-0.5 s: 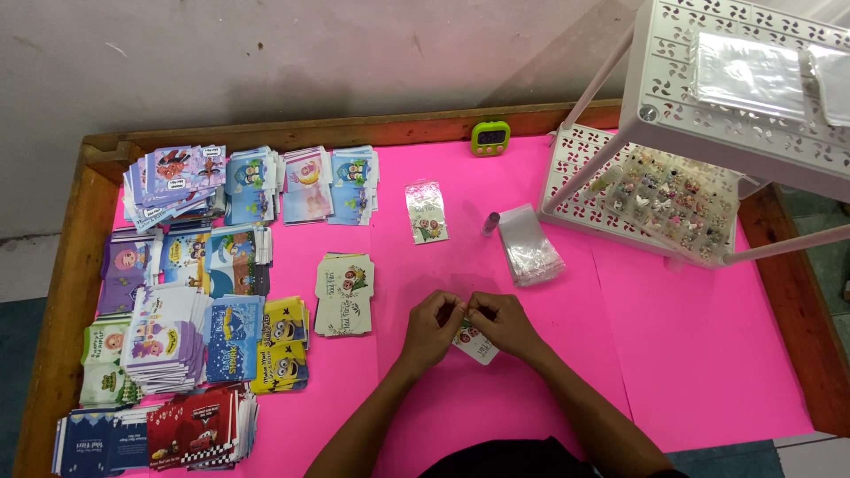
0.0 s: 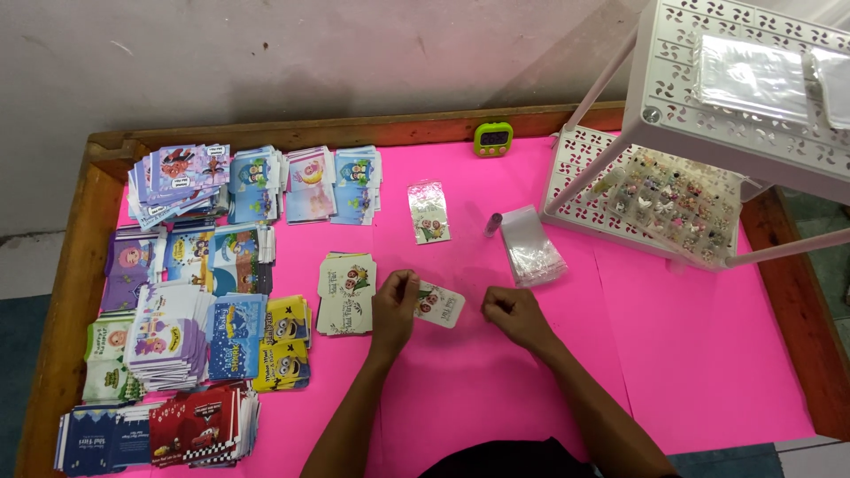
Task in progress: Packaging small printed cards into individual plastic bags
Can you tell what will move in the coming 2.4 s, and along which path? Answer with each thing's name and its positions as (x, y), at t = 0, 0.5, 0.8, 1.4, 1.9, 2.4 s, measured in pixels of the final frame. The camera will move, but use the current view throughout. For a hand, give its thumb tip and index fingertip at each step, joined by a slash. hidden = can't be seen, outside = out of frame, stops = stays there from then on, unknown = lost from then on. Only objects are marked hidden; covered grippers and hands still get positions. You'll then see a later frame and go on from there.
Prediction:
printed card in clear plastic bag: (437, 304) (467, 292) (456, 307) (460, 330) (455, 318) (467, 329)
left hand: (415, 278)/(422, 283) (448, 290)/(438, 266) (447, 294)/(448, 285) (460, 300)/(459, 300) (443, 289)/(447, 292) (463, 302)/(459, 298)
right hand: (483, 307)/(486, 315) (474, 290)/(473, 288) (467, 304)/(470, 296) (465, 308)/(461, 305) (470, 302)/(468, 302) (464, 306)/(457, 307)

